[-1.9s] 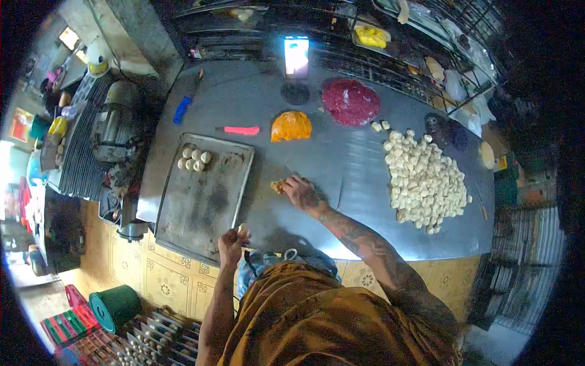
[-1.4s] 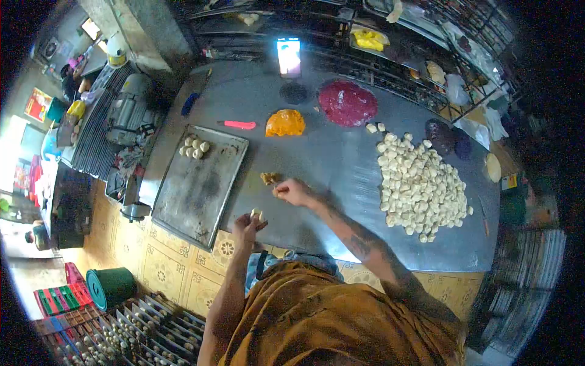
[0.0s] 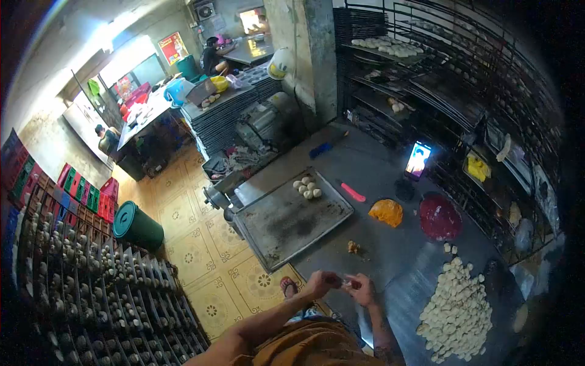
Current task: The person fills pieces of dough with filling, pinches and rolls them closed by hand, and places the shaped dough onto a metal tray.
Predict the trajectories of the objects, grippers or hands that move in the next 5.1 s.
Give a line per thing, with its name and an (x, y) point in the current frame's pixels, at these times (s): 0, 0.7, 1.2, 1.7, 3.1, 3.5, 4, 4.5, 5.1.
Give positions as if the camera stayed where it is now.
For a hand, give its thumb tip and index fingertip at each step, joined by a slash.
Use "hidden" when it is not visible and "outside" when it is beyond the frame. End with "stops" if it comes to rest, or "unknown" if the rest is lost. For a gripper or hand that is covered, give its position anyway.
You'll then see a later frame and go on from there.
white dough piece: (346, 282) (306, 237) (325, 194) (328, 202) stops
white dough piece: hidden hidden hidden hidden (323, 270) (344, 275) (330, 270) (346, 285) (341, 280)
small brown filling lump: (353, 247) (353, 247) (353, 247) (353, 247) (351, 248) (352, 259) stops
left hand: (339, 283)/(339, 281) (305, 232)/(307, 232) (319, 196)/(324, 192) (323, 205)/(328, 197) (323, 269)/(321, 272) (343, 271)/(341, 279) (330, 267)/(328, 267) (342, 283)/(337, 282) (342, 283)/(344, 273)
right hand: (345, 285)/(346, 277) (312, 241)/(313, 238) (338, 265)/(341, 261) (409, 300)/(413, 297) (355, 255)/(356, 256) (352, 272)/(353, 271) (334, 271)/(336, 264) (344, 287)/(346, 284) (342, 284)/(343, 286)

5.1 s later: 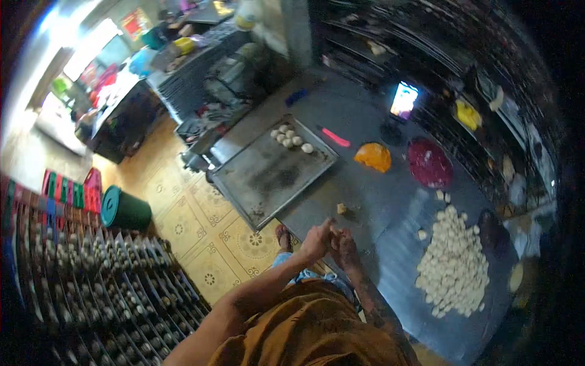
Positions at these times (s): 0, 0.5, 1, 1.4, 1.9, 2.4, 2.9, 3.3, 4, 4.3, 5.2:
white dough piece: (333, 232) (304, 184) (300, 151) stops
white dough piece: (422, 234) (422, 234) (422, 234) (417, 231) (331, 217) (292, 204) (304, 241) (330, 228) (295, 229) (269, 229) (208, 165)
left hand: (333, 235)/(335, 225) (301, 178)/(304, 180) (297, 159)/(305, 150) (322, 215)/(326, 210) (328, 215)/(325, 219) (293, 201)/(295, 203) (308, 237)/(308, 240) (329, 222)/(330, 227) (289, 229)/(287, 226) (262, 225)/(265, 227) (187, 159)/(191, 157)
right hand: (334, 237)/(335, 238) (310, 188)/(311, 180) (384, 238)/(389, 228) (419, 238)/(423, 233) (333, 218)/(338, 207) (341, 211)/(344, 206) (346, 223)/(347, 219) (327, 230)/(330, 225) (297, 226)/(297, 224) (266, 229)/(267, 223) (210, 164)/(209, 162)

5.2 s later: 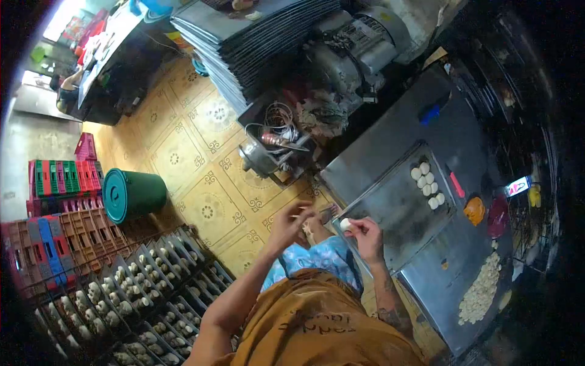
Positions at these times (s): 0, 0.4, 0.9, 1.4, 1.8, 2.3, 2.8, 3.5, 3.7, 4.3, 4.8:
white dough piece: (346, 224) (344, 201) (320, 209) (341, 207) (322, 210) (305, 212) (305, 235) (245, 176) (154, 135) (106, 73) (94, 67)
small red-capped bottle: hidden hidden hidden (277, 135) hidden hidden hidden (204, 141) (124, 136) (79, 117) (75, 94)
bundle of white cable and colorful packet: (280, 128) (277, 118) (274, 117) (255, 95) (279, 122) (274, 124) (279, 120) (260, 115) (260, 115) hidden hidden
left hand: (310, 213)/(311, 204) (274, 141)/(283, 130) (275, 123)/(276, 118) (247, 102)/(252, 90) (272, 115)/(281, 106) (271, 151)/(276, 152) (279, 135)/(286, 135) (198, 147)/(199, 131) (125, 137)/(122, 133) (80, 114)/(78, 116) (77, 92)/(74, 93)
right hand: (353, 226)/(351, 221) (349, 202)/(347, 199) (325, 214)/(326, 210) (345, 211)/(346, 207) (327, 216)/(328, 211) (309, 217)/(310, 213) (307, 232)/(308, 229) (246, 175)/(249, 171) (153, 133)/(157, 131) (106, 70)/(107, 71) (94, 65)/(95, 64)

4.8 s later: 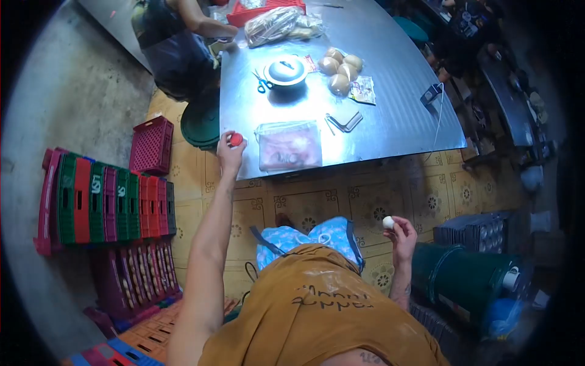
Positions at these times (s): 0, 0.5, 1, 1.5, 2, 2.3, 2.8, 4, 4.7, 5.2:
white dough piece: (388, 222) (386, 181) (324, 197) (270, 189) (170, 178) (137, 184) (145, 180) (299, 343) outside outside
small red-capped bottle: (236, 140) (250, 106) (251, 105) (251, 105) (251, 105) (251, 105) (251, 105) (341, 314) outside hidden
left hand: (245, 144)/(233, 134) (256, 109)/(249, 94) (237, 157)/(242, 156) (247, 186)/(254, 179) (162, 178)/(170, 174) (133, 182)/(137, 180) (142, 183)/(146, 177) (334, 318)/(341, 316) outside outside
right hand: (397, 224)/(395, 218) (393, 181)/(392, 177) (330, 197)/(330, 193) (273, 189)/(273, 184) (165, 177)/(167, 173) (137, 182)/(139, 173) (147, 191)/(153, 185) (294, 348)/(295, 347) outside outside

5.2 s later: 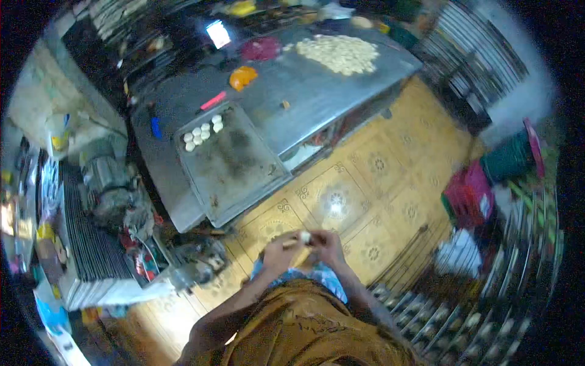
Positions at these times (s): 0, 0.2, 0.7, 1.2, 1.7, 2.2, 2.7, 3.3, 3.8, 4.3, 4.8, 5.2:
white dough piece: (304, 237) (285, 172) (224, 112) (224, 117) stops
white dough piece: hidden hidden hidden (342, 57) (322, 67) (290, 127) (299, 126) (289, 112) (288, 97) (297, 97) (282, 105) (293, 101)
left hand: (298, 242)/(296, 231) (285, 173)/(280, 167) (222, 116)/(222, 107) (235, 107)/(227, 104) (321, 86)/(312, 87) (296, 127)/(291, 130) (301, 126)/(299, 131) (289, 114)/(291, 117) (289, 99)/(288, 102) (295, 98)/(295, 101) (287, 109)/(285, 112) (294, 99)/(291, 104)
right hand: (311, 242)/(309, 236) (293, 168)/(289, 165) (321, 104)/(318, 106) (329, 73)/(325, 71) (323, 65)/(322, 65) (288, 95)/(285, 94) (296, 99)/(292, 98) (303, 101)/(303, 102) (302, 103)/(296, 100) (304, 93)/(299, 93) (304, 100)/(294, 99) (292, 105)/(290, 104)

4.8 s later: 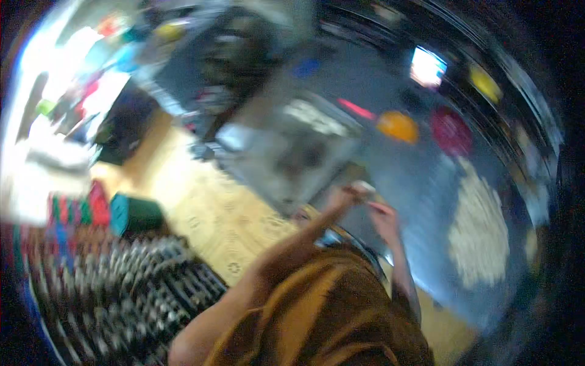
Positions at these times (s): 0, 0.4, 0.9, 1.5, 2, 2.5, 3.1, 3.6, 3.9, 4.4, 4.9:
white dough piece: (364, 188) (366, 200) (388, 226) (370, 184) (326, 125) (328, 132) stops
white dough piece: hidden hidden hidden hidden hidden (455, 247) (426, 218) (337, 191) (340, 202) (368, 220) (370, 197)
left hand: (361, 195)/(360, 194) (362, 201)/(358, 199) (380, 228)/(380, 227) (358, 184)/(357, 176) (321, 136)/(324, 128) (317, 130)/(323, 128) (386, 213)/(387, 207) (336, 197)/(338, 192) (343, 205)/(340, 204) (368, 219)/(367, 222) (364, 198)/(365, 199)
right hand: (372, 212)/(372, 200) (369, 199)/(370, 196) (386, 225)/(387, 220) (369, 185)/(368, 184) (347, 167)/(348, 157) (440, 226)/(443, 221) (429, 219)/(429, 218) (380, 201)/(383, 196) (381, 204)/(381, 199) (382, 215)/(381, 211) (374, 216)/(376, 206)

